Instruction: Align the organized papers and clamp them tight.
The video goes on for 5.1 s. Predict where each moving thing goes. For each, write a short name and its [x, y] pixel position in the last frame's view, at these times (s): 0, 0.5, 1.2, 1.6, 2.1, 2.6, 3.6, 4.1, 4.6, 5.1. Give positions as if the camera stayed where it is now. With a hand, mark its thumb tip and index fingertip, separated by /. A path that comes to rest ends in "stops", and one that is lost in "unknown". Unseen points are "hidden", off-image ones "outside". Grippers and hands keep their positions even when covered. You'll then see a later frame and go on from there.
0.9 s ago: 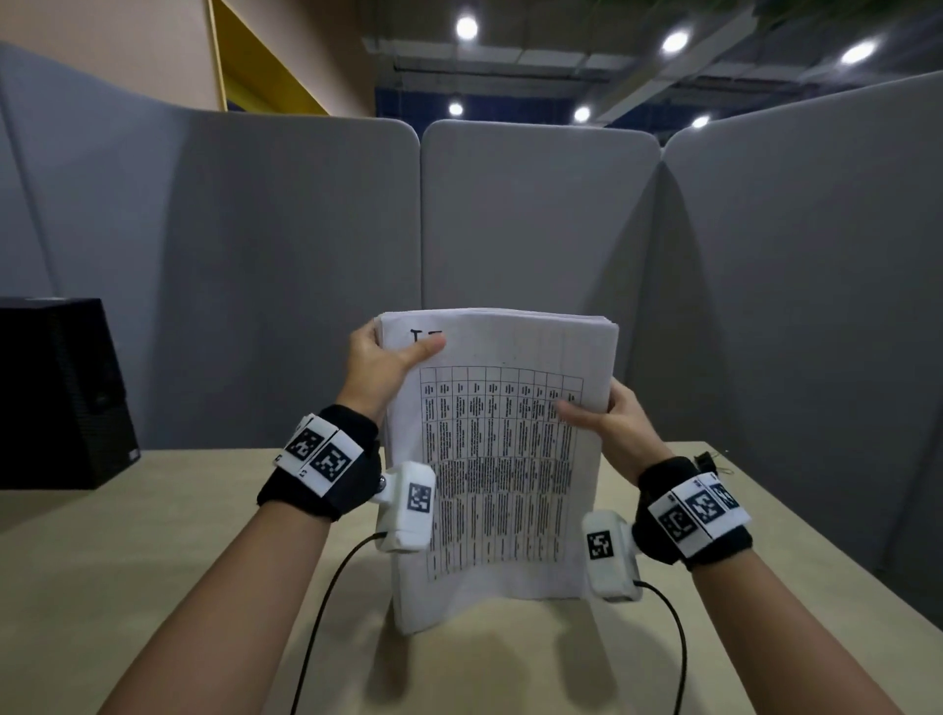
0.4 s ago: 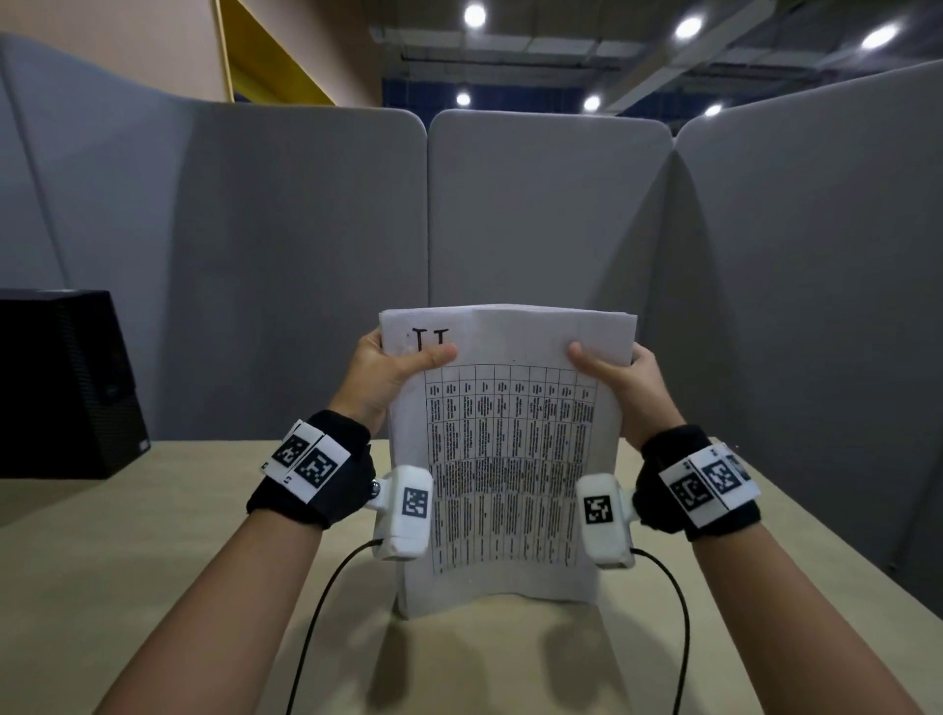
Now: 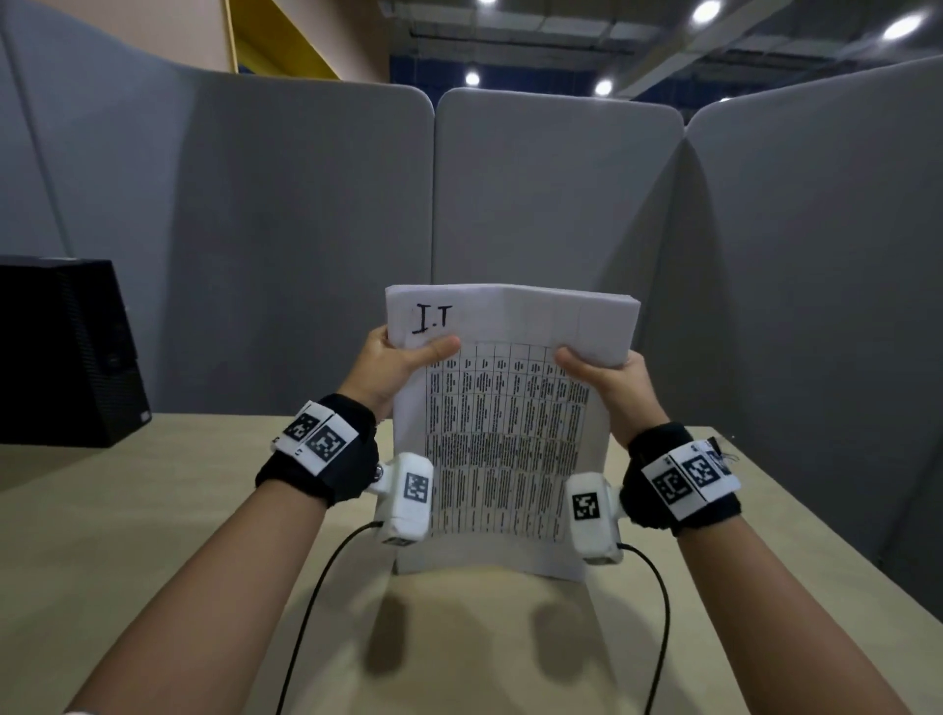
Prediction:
stack of printed white papers: [504, 431] [498, 424] [525, 394] [537, 393] [524, 420] [522, 434] [527, 437] [534, 439] [521, 440] [530, 443]
black binder clip: [716, 445] [716, 445] [716, 445] [704, 446] [665, 458] [637, 243] [527, 282] [531, 307] [517, 301] [524, 307]
left hand: [465, 338]/[438, 324] [456, 327]/[422, 325] [507, 298]/[504, 293] [513, 309]/[514, 303] [505, 323]/[503, 323] [488, 323]/[485, 319] [485, 338]/[478, 330] [502, 352]/[505, 335] [468, 311]/[472, 338] [472, 326]/[480, 339]
right hand: [554, 353]/[562, 338] [546, 353]/[559, 340] [719, 449]/[736, 434] [724, 445]/[732, 450] [677, 449]/[683, 455] [651, 259]/[661, 227] [561, 278]/[539, 255] [535, 264]/[515, 255] [535, 327]/[529, 335] [526, 328]/[523, 293]

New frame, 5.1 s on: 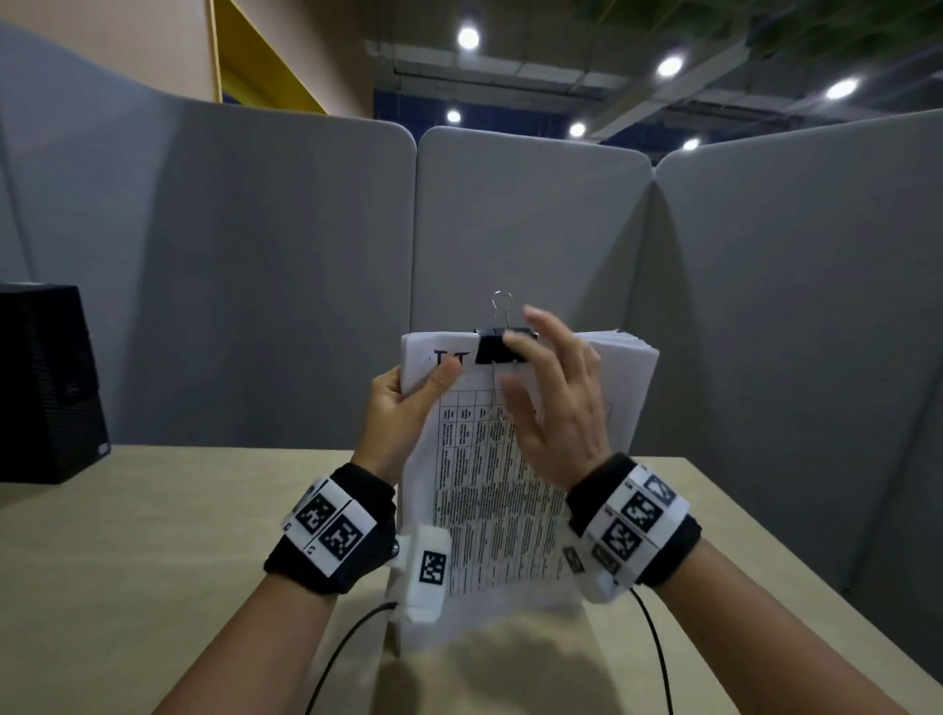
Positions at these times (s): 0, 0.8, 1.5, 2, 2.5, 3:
stack of printed white papers: [507, 479] [505, 487] [493, 475] [476, 481] [455, 536] [458, 537]
black binder clip: [501, 346] [504, 347] [485, 337] [484, 374] [436, 448] [433, 450]
left hand: [450, 361]/[458, 374] [431, 341]/[442, 365] [386, 457]/[417, 446] [427, 414]/[409, 444] [386, 573]/[391, 580] [372, 661]/[381, 604]
right hand: [504, 365]/[500, 331] [567, 360]/[667, 309] [573, 466]/[551, 462] [541, 473]/[535, 490] [533, 586]/[540, 584] [561, 647]/[559, 636]

